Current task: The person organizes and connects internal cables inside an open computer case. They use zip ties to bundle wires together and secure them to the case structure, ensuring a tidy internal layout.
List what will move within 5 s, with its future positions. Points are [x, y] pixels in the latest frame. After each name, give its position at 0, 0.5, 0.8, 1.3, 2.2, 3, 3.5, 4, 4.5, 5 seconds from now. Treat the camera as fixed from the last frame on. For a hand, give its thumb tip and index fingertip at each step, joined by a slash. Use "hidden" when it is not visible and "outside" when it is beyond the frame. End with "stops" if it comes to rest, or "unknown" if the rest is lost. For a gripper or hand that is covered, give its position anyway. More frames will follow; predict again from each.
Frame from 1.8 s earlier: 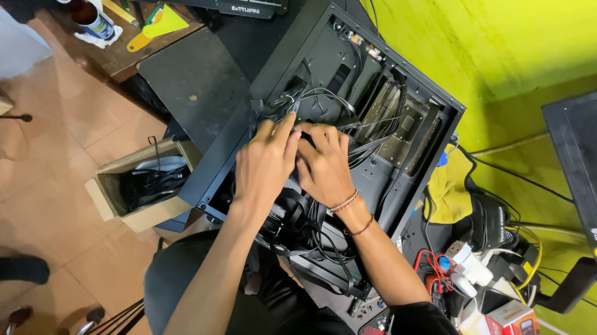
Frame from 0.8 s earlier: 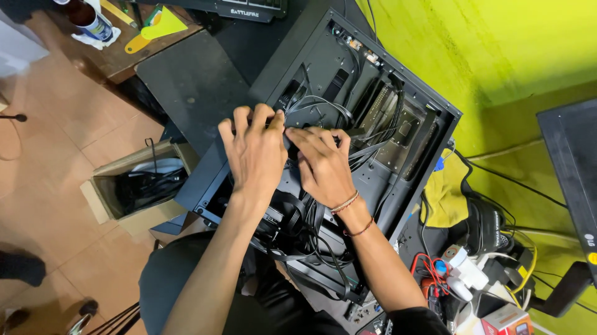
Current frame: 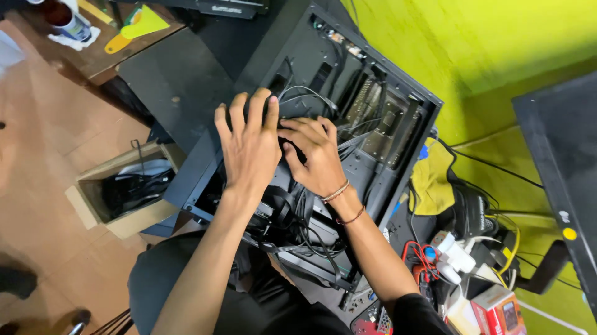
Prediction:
bundle of thin black cables: [281, 100] [265, 104] stops
left hand: [269, 115]/[274, 101] [384, 183]/[399, 186] [444, 240]/[447, 239] [388, 244]/[386, 240] [379, 259]/[381, 250] [373, 264]/[375, 252] [371, 264]/[371, 252] [370, 261]/[371, 251] stops
right hand: [284, 144]/[276, 135] [387, 196]/[379, 194] [462, 227]/[452, 223] [421, 250]/[423, 240] [415, 257]/[413, 253] [389, 276]/[396, 270] [411, 272]/[411, 264] [410, 273]/[420, 266] [406, 250]/[407, 249] [398, 243]/[402, 244]

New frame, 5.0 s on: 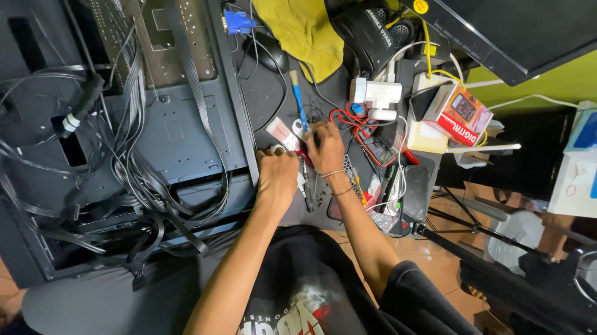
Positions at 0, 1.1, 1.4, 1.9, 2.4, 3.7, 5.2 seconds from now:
thin black cable tie: [313, 110] [294, 114] [305, 124] [306, 140] [311, 144] [320, 151] [319, 145]
left hand: [287, 171]/[286, 161] [292, 168]/[290, 150] [301, 151]/[291, 117] [302, 145]/[299, 145] [302, 146]/[299, 138] [314, 152]/[323, 148] [310, 138]/[314, 136]
right hand: [306, 135]/[311, 131] [292, 118]/[291, 116] [307, 123]/[309, 117] [311, 140]/[310, 138] [323, 142]/[321, 142] [320, 150]/[314, 151] [328, 151]/[322, 157]

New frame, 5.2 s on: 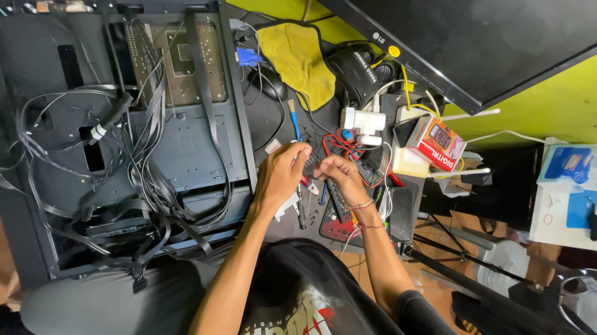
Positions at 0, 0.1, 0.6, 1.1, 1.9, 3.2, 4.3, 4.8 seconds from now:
bundle of thin black cables: [26, 141] [26, 141] [26, 141] [26, 141] [26, 141] [19, 139] [40, 149] [42, 149]
thin black cable tie: [314, 159] [314, 159] [313, 161] [310, 156] [287, 163] [38, 154] [17, 158] [2, 166]
left hand: [306, 151]/[310, 150] [305, 151]/[309, 150] [307, 159]/[310, 158] [303, 153]/[306, 147] [280, 177]/[286, 173] [11, 160]/outside outside outside
right hand: [322, 164]/[316, 169] [321, 164]/[317, 170] [324, 169]/[321, 173] [321, 166]/[318, 171] [303, 140]/[297, 148] [43, 129]/[39, 128] [22, 148]/[22, 146] [17, 151]/[18, 143]

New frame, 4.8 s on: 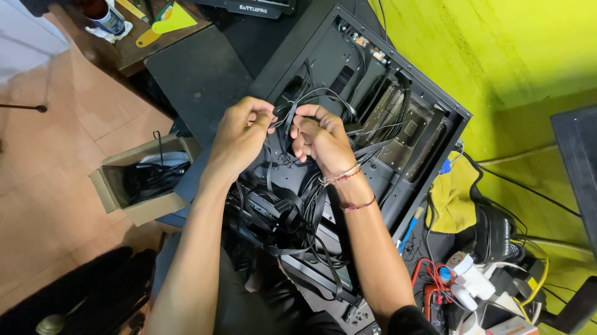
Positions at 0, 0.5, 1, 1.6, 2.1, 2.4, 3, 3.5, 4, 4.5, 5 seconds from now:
bundle of thin black cables: [288, 122] [289, 129] [290, 124] [291, 124] [291, 121] [292, 123] [294, 121] [298, 119] [293, 106] [299, 99] [294, 101]
thin black cable tie: [280, 121] [277, 130] [276, 130] [281, 128] [281, 123] [287, 109] [292, 127] [298, 106] [290, 106] [288, 108] [286, 109]
left hand: [266, 114]/[276, 111] [262, 117]/[275, 125] [268, 119]/[274, 113] [273, 117]/[275, 116] [277, 103]/[273, 106] [290, 109]/[275, 104] [294, 133]/[287, 127] [291, 110]/[285, 118] [286, 99]/[287, 105] [293, 109]/[290, 113] [285, 118]/[288, 109]
right hand: [296, 119]/[294, 113] [298, 123]/[296, 115] [299, 121]/[295, 114] [297, 122]/[292, 114] [303, 120]/[298, 114] [302, 121]/[302, 114] [303, 122]/[306, 114] [309, 123]/[307, 107] [287, 120]/[296, 107] [297, 111]/[293, 114] [291, 109]/[288, 113]

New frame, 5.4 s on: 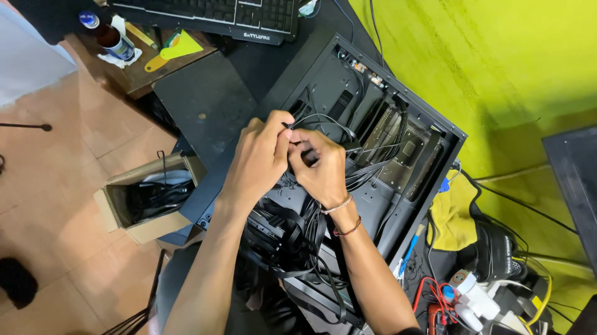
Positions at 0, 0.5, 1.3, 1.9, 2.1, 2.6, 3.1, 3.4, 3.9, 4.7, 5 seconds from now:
thin black cable tie: [289, 127] [288, 133] [297, 136] [293, 135] [293, 133] [287, 136] [293, 135] [292, 137] [295, 135] stops
left hand: [286, 134]/[292, 125] [283, 126]/[285, 131] [290, 141]/[289, 147] [290, 141]/[296, 146] [289, 137]/[286, 139] [278, 139]/[287, 137] [284, 139]/[286, 142] [285, 141]/[287, 140] [279, 164]/[297, 150] [288, 129]/[287, 133] [281, 136]/[278, 139]
right hand: [292, 145]/[289, 138] [289, 138]/[287, 138] [305, 131]/[298, 140] [291, 143]/[291, 131] [299, 143]/[291, 131] [292, 137]/[289, 130] [297, 137]/[293, 137] [294, 134]/[296, 139] [306, 138]/[293, 136] [294, 141]/[290, 147] [320, 127]/[311, 132]

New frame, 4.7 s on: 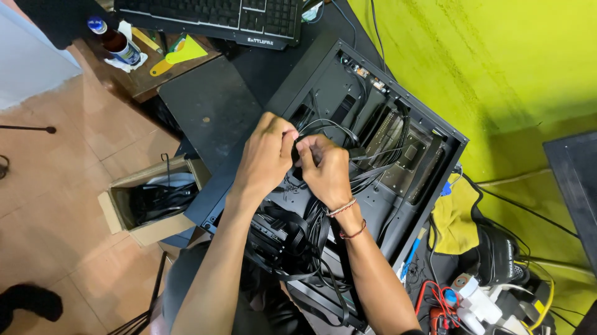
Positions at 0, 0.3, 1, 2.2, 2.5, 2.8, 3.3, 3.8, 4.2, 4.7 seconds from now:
left hand: [293, 134]/[291, 138] [285, 141]/[282, 144] [287, 144]/[283, 147] [279, 135]/[296, 123] [276, 141]/[298, 135] [284, 135]/[291, 134] [287, 133]/[281, 142] [276, 144]/[299, 137] [281, 141]/[293, 135] [289, 132]/[289, 132]
right hand: [298, 146]/[294, 151] [324, 132]/[314, 137] [297, 143]/[300, 146] [307, 140]/[294, 140] stops

